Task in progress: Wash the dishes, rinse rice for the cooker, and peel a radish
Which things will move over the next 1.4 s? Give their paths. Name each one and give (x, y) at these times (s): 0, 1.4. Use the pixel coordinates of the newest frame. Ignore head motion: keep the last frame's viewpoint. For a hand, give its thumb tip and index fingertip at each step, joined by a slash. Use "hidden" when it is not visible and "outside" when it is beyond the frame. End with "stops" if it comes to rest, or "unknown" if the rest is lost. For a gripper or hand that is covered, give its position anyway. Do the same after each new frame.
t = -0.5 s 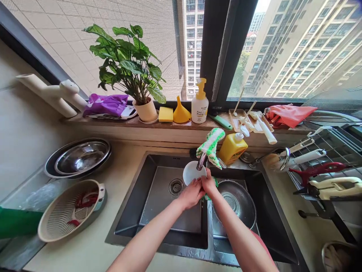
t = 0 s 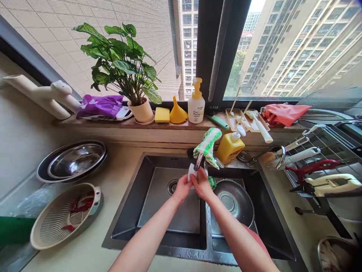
small white bowl: (192, 174) (192, 205)
left hand: (197, 180)/(198, 178) (168, 218)/(175, 210)
right hand: (193, 175)/(193, 169) (205, 211)/(203, 197)

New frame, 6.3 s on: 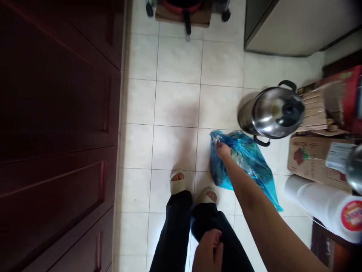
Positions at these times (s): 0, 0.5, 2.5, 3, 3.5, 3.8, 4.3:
blue plastic bag: (246, 165) (245, 163) hidden (320, 192) (320, 192) (320, 192) hidden
left hand: (218, 243)/(220, 234) (213, 233)/(212, 228) unknown
right hand: (216, 145)/(217, 146) (209, 150)/(210, 152) unknown

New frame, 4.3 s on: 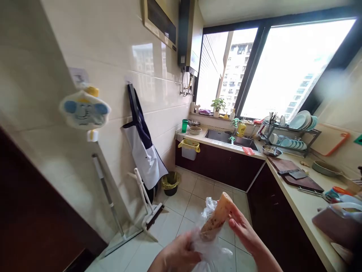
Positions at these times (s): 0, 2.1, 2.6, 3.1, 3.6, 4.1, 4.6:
long pale root vegetable: (214, 223) hidden hidden (234, 127) (218, 132) (209, 128) (204, 125)
clear plastic bag: (210, 246) (183, 152) (185, 151) stops
green and white striped dishcloth: (235, 122) (235, 122) (235, 122) (235, 122) (235, 122) (239, 129) (209, 142)
left hand: (209, 264)/(213, 245) (184, 137)/(183, 139) unknown

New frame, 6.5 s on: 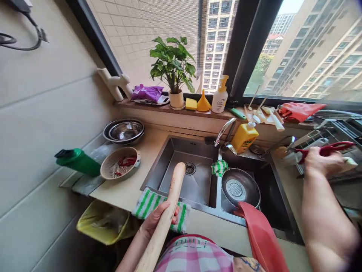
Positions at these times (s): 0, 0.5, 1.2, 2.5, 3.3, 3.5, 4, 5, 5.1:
long pale root vegetable: (166, 219) (143, 238) outside outside outside outside outside outside outside
red peeler: (324, 150) (217, 177) (58, 269) (119, 206) (93, 222) (110, 207) (115, 206) (109, 201) (113, 199)
left hand: (171, 201)/(178, 207) (151, 219)/(160, 216) outside outside outside/(55, 263) outside outside outside/(45, 271) outside
right hand: (313, 149)/(318, 149) (215, 172)/(217, 174) outside/(50, 263) (103, 214)/(109, 212) (77, 222)/(87, 222) (95, 208)/(102, 211) (101, 214)/(106, 212) (95, 201)/(104, 201) (95, 203)/(105, 201)

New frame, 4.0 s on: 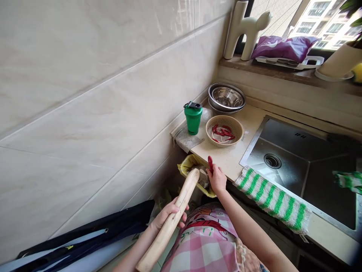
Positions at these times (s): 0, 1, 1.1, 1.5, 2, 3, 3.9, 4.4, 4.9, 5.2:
long pale root vegetable: (172, 219) (185, 217) (181, 217) (180, 203) (188, 193) (191, 201) (184, 221) (184, 219) (183, 212) (184, 214)
red peeler: (210, 166) (214, 161) (217, 161) (213, 169) (211, 174) (210, 169) (206, 164) (216, 160) (200, 179) (209, 165)
left hand: (180, 209)/(187, 203) (192, 214)/(197, 197) (188, 214)/(192, 201) (186, 198)/(189, 186) (192, 187)/(194, 178) (196, 194)/(198, 183) (187, 227)/(189, 199) (182, 233)/(188, 205) (193, 203)/(196, 189) (188, 221)/(192, 196)
right hand: (208, 169)/(210, 169) (213, 158)/(215, 160) (213, 159)/(216, 161) (209, 169)/(212, 170) (211, 171)/(212, 174) (209, 168)/(209, 169) (205, 161)/(205, 163) (213, 160)/(216, 161) (201, 175)/(201, 175) (207, 162)/(208, 165)

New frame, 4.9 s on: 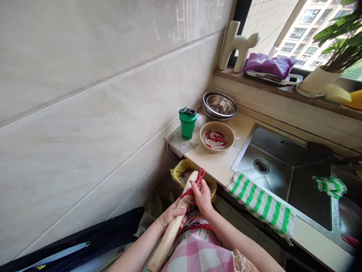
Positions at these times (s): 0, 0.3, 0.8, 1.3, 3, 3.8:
red peeler: (193, 186) (202, 171) (209, 168) (205, 176) (207, 171) (203, 173)
left hand: (185, 211)/(189, 196) (180, 230)/(185, 203) (175, 227)/(180, 222) (188, 202)/(192, 198) unknown
right hand: (194, 181)/(194, 181) (201, 168)/(201, 171) (204, 167)/(207, 169) (203, 175)/(204, 176) (203, 169)/(205, 171) (201, 170)/(202, 175)

